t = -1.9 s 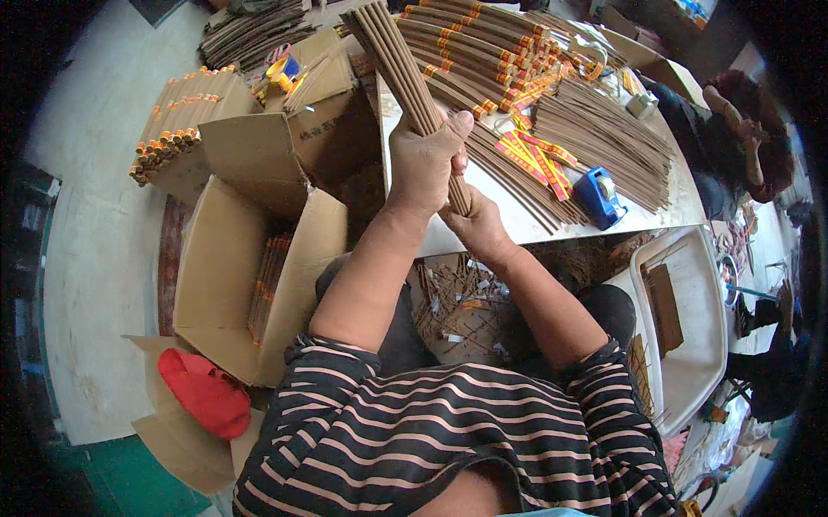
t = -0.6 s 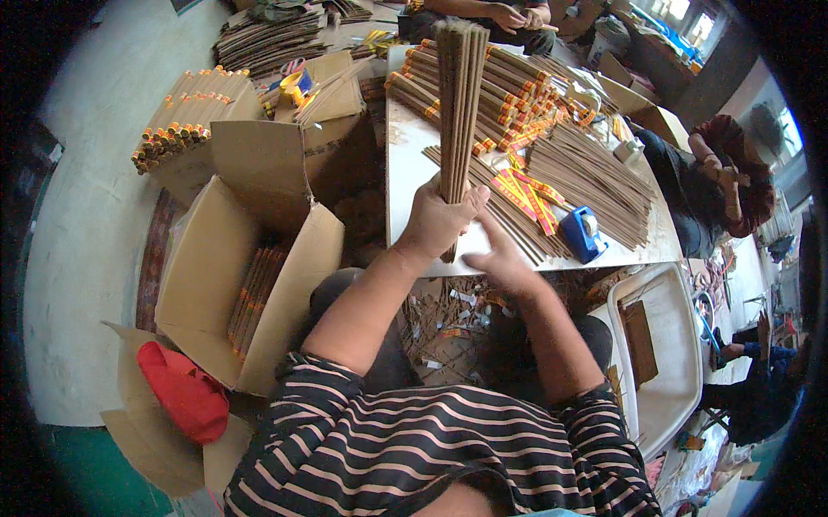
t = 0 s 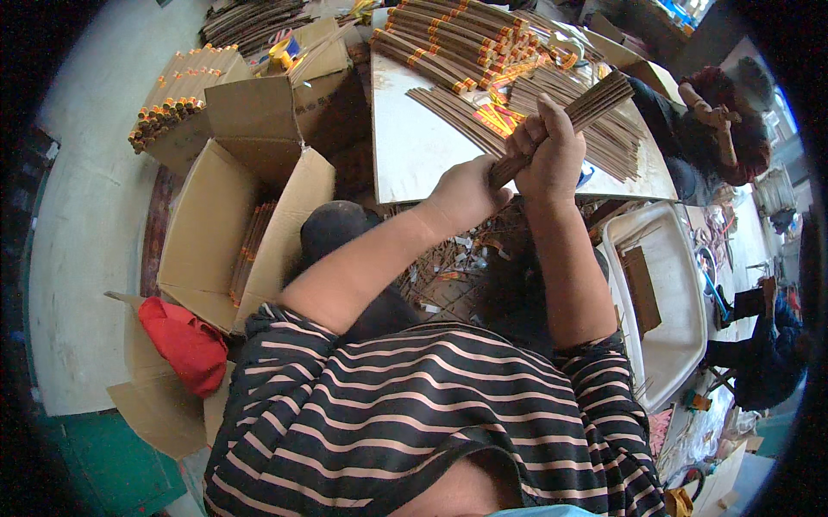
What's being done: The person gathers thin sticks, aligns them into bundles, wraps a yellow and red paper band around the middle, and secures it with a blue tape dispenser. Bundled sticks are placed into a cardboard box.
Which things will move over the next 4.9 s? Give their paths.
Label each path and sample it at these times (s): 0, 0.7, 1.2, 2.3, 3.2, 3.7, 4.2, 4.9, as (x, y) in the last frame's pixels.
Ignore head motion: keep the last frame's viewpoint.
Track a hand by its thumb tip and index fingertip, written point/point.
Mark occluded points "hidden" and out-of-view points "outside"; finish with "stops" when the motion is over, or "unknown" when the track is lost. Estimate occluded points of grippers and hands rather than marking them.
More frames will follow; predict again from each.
bundle of thin brown sticks: (559, 129) (555, 148) (499, 137) (432, 146) (471, 194) (474, 201) (463, 207) (466, 225)
yellow and red paper band: hidden hidden hidden (522, 134) (466, 195) (467, 202) (460, 201) (461, 224)
left hand: (507, 193)/(497, 179) (513, 213)/(500, 188) (473, 199)/(462, 191) (452, 172)/(440, 179) (476, 227)/(482, 215) (478, 237)/(486, 223) (471, 236)/(483, 229) (468, 263)/(479, 252)
right hand: (541, 98)/(544, 120) (529, 124)/(537, 148) (466, 119)/(475, 135) (517, 120)/(517, 122) (472, 202)/(480, 211) (469, 205)/(481, 220) (462, 205)/(475, 221) (465, 230)/(477, 241)

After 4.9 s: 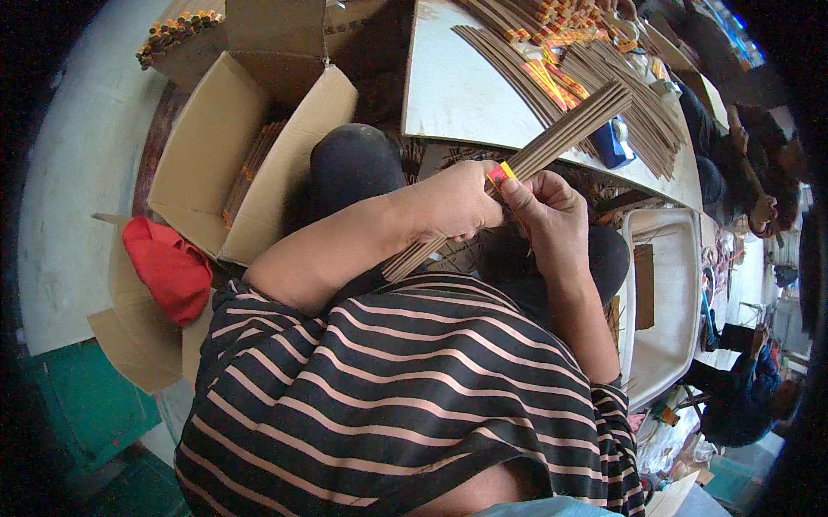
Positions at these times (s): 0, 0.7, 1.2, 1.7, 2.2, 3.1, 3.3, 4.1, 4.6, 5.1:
bundle of thin brown sticks: (506, 176) (519, 204) (519, 203) (520, 186) (532, 203) (557, 238) (557, 233) (556, 199) (550, 196) (545, 180)
yellow and red paper band: (501, 173) (510, 208) (514, 209) (516, 197) (526, 214) (539, 249) (541, 246) (535, 202) (534, 218) (534, 199)
left hand: (499, 218)/(512, 209) (516, 216)/(505, 230) (504, 193)/(513, 231) (509, 190)/(506, 202) (520, 213)/(517, 182) (546, 222)/(545, 199) (545, 223)/(548, 244) (537, 210)/(538, 183) (527, 221)/(540, 171) (514, 191)/(526, 153)
right hand: (506, 182)/(515, 196) (514, 214)/(516, 224) (512, 217)/(519, 228) (511, 211)/(519, 213) (520, 226)/(509, 216) (538, 273)/(530, 206) (543, 266)/(545, 164) (549, 198)/(548, 187) (552, 192)/(550, 189) (545, 179)/(541, 180)

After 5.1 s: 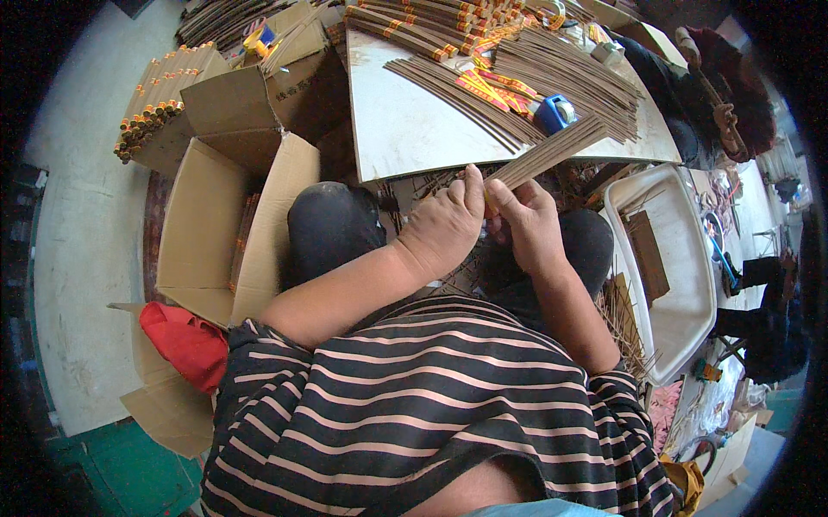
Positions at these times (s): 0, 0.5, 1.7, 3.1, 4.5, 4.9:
bundle of thin brown sticks: (492, 189) (486, 189) (501, 189) (550, 92) (550, 82) (531, 131)
yellow and red paper band: (483, 211) (481, 194) (493, 193) (554, 86) (554, 82) (529, 130)
left hand: (468, 207)/(468, 168) (470, 213)/(467, 171) (493, 197)/(491, 216) (557, 83)/(560, 98) (552, 75)/(560, 95) (524, 122)/(538, 138)
right hand: (487, 188)/(489, 189) (481, 203)/(485, 183) (535, 116)/(528, 137) (585, 129)/(583, 134) (593, 155)/(592, 161) (547, 150)/(548, 155)

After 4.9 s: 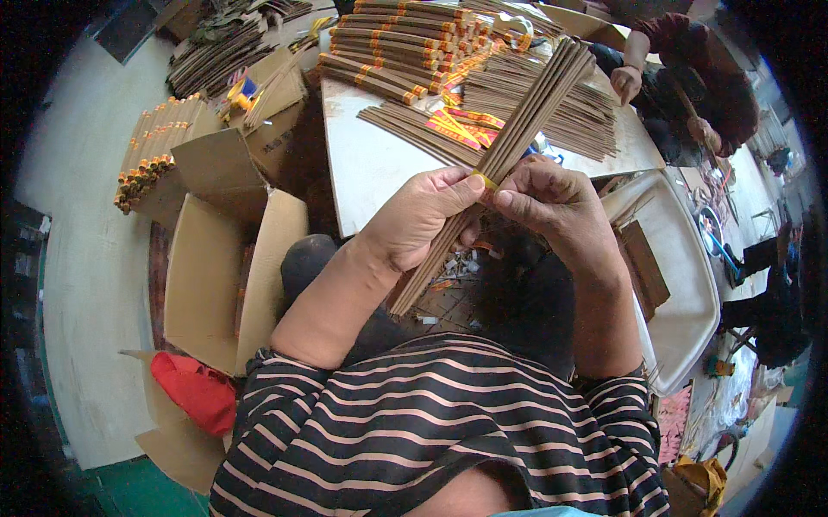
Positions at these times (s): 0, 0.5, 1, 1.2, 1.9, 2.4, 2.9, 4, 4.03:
bundle of thin brown sticks: (485, 181) (469, 195) (479, 197) (483, 199) (480, 208) (488, 213) (486, 213) (499, 213) (499, 213)
yellow and red paper band: (484, 181) (470, 198) (477, 205) (479, 210) (479, 220) (483, 233) (480, 230) (494, 223) (494, 222)
left hand: (478, 173)/(495, 186) (458, 192)/(476, 204) (465, 200)/(475, 203) (466, 203)/(474, 209) (458, 207)/(476, 216) (460, 210)/(487, 220) (456, 208)/(489, 225) (479, 220)/(491, 237) (480, 220)/(491, 237)
right hand: (501, 200)/(505, 203) (478, 216)/(489, 212) (477, 223)/(497, 222) (476, 227)/(497, 225) (476, 236)/(497, 196) (493, 241)/(478, 208) (490, 234)/(477, 207) (486, 231)/(481, 202) (486, 230)/(482, 202)

